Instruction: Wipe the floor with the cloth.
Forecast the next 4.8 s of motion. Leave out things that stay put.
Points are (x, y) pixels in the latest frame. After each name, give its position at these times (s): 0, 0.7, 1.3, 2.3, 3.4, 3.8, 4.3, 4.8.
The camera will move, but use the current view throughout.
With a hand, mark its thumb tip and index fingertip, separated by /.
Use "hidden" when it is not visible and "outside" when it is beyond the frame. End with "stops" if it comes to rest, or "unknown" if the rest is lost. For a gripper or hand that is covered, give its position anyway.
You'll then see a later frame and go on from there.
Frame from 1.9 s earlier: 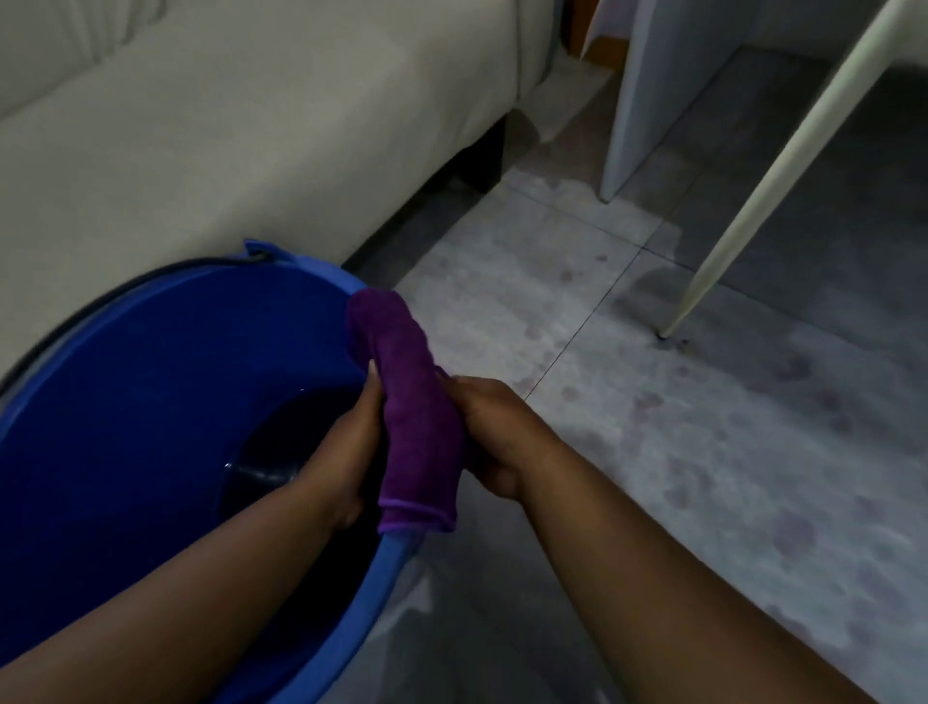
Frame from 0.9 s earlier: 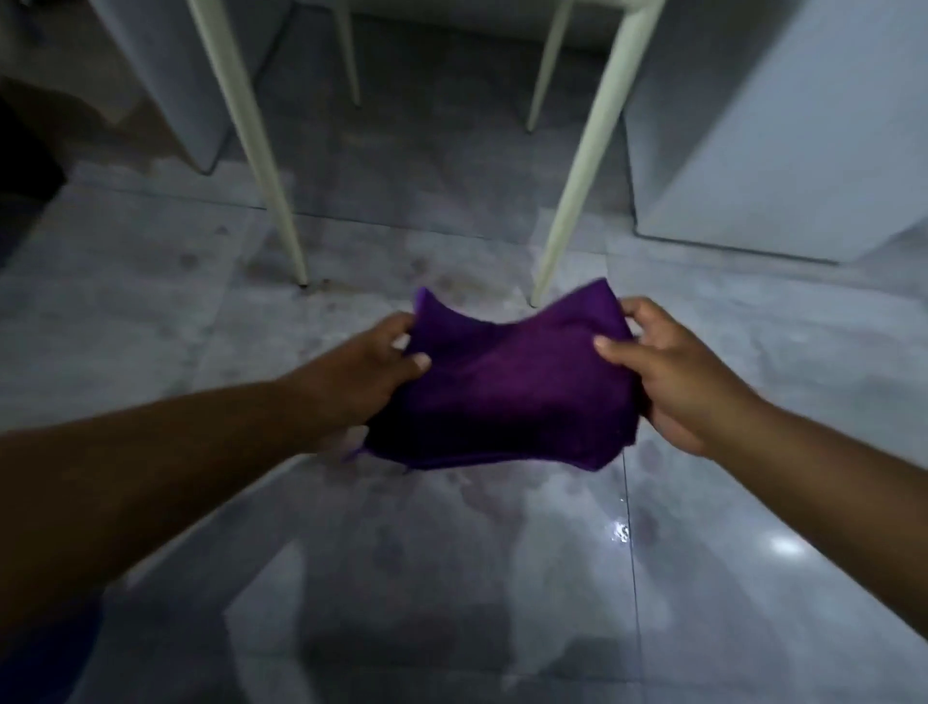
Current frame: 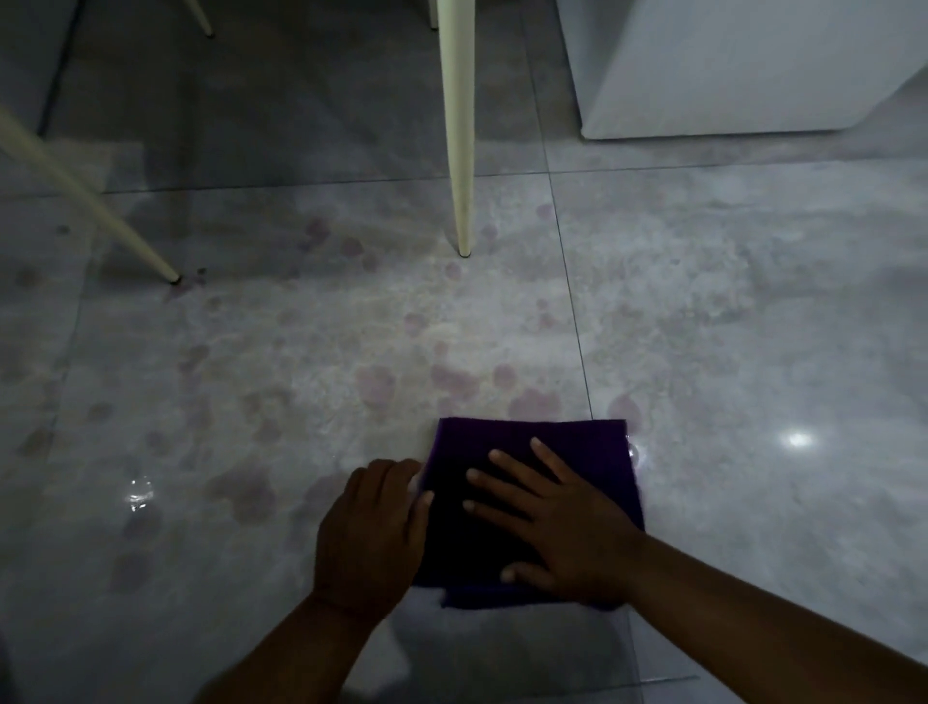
purple cloth: (528, 508) (452, 502) (628, 277) (526, 364) (206, 618) (375, 388) (369, 379) (255, 286)
left hand: (424, 492)/(416, 471) (378, 410)/(366, 393) (442, 412)/(423, 368) (400, 406)/(387, 364) (95, 486)/(75, 443) (231, 475)/(203, 435) (223, 422)/(195, 382) (231, 411)/(173, 371)
right hand: (504, 563)/(476, 496) (408, 560)/(380, 485) (575, 276)/(591, 229) (477, 396)/(472, 337) outside/(121, 641) (336, 427)/(325, 365) (334, 418)/(325, 362) (188, 317)/(198, 265)

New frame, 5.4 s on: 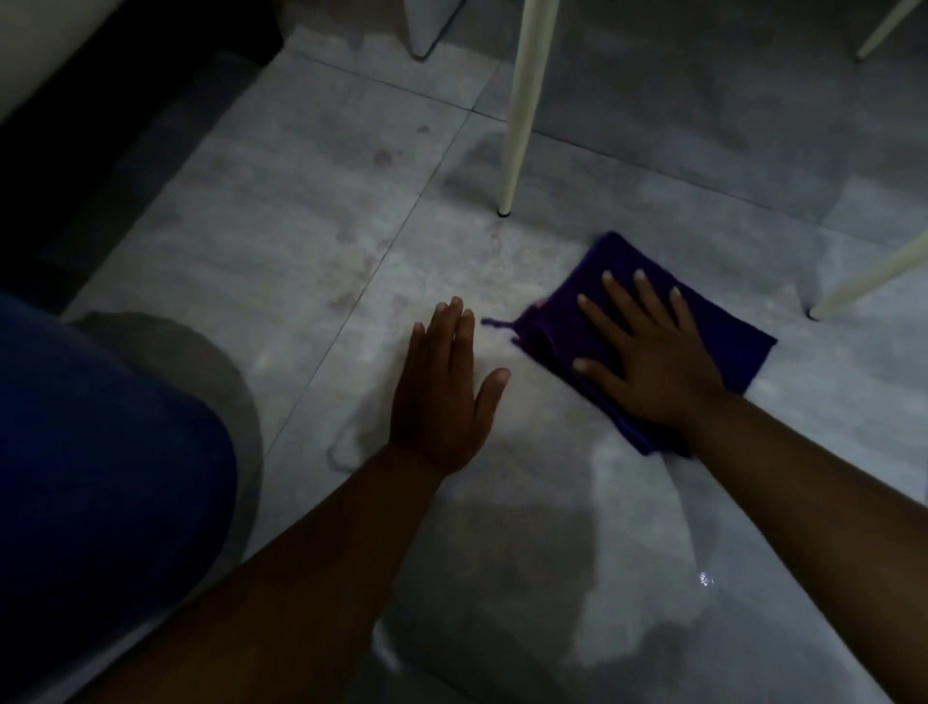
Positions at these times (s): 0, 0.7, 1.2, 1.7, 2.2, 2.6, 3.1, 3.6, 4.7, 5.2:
purple cloth: (641, 343) (462, 375) (383, 330) (489, 330) (387, 222) (406, 163) (414, 278) (529, 476) (570, 524) (759, 453)
left hand: (505, 363)/(467, 314) (487, 361)/(459, 317) (443, 325)/(397, 271) (564, 338)/(523, 275) (442, 215)/(400, 172) (471, 159)/(435, 118) (486, 277)/(442, 226) (616, 488)/(572, 414) (438, 427)/(423, 367) (442, 425)/(423, 367)
right hand: (580, 356)/(585, 295) (524, 394)/(515, 351) (595, 397)/(627, 338) (593, 395)/(626, 335) (590, 396)/(624, 342) (589, 396)/(624, 338) (595, 393)/(628, 336) (577, 411)/(579, 354) (521, 563)/(514, 483) (697, 464)/(698, 392)

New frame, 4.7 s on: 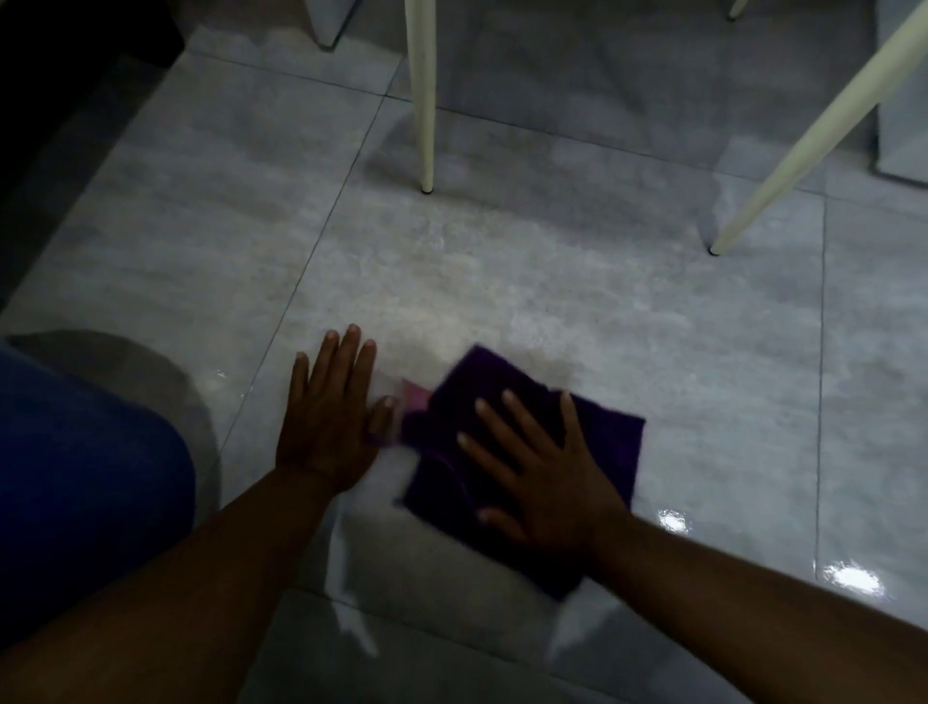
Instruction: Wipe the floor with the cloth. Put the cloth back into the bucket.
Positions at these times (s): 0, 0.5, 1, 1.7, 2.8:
purple cloth: (522, 467) (677, 376) (577, 457) (597, 439) outside
left hand: (388, 399)/(368, 345) (392, 396)/(368, 345) (395, 385)/(367, 348) (540, 376)/(515, 382) outside
right hand: (481, 510)/(467, 440) (626, 395)/(621, 332) (580, 495)/(555, 419) (616, 396)/(627, 391) outside

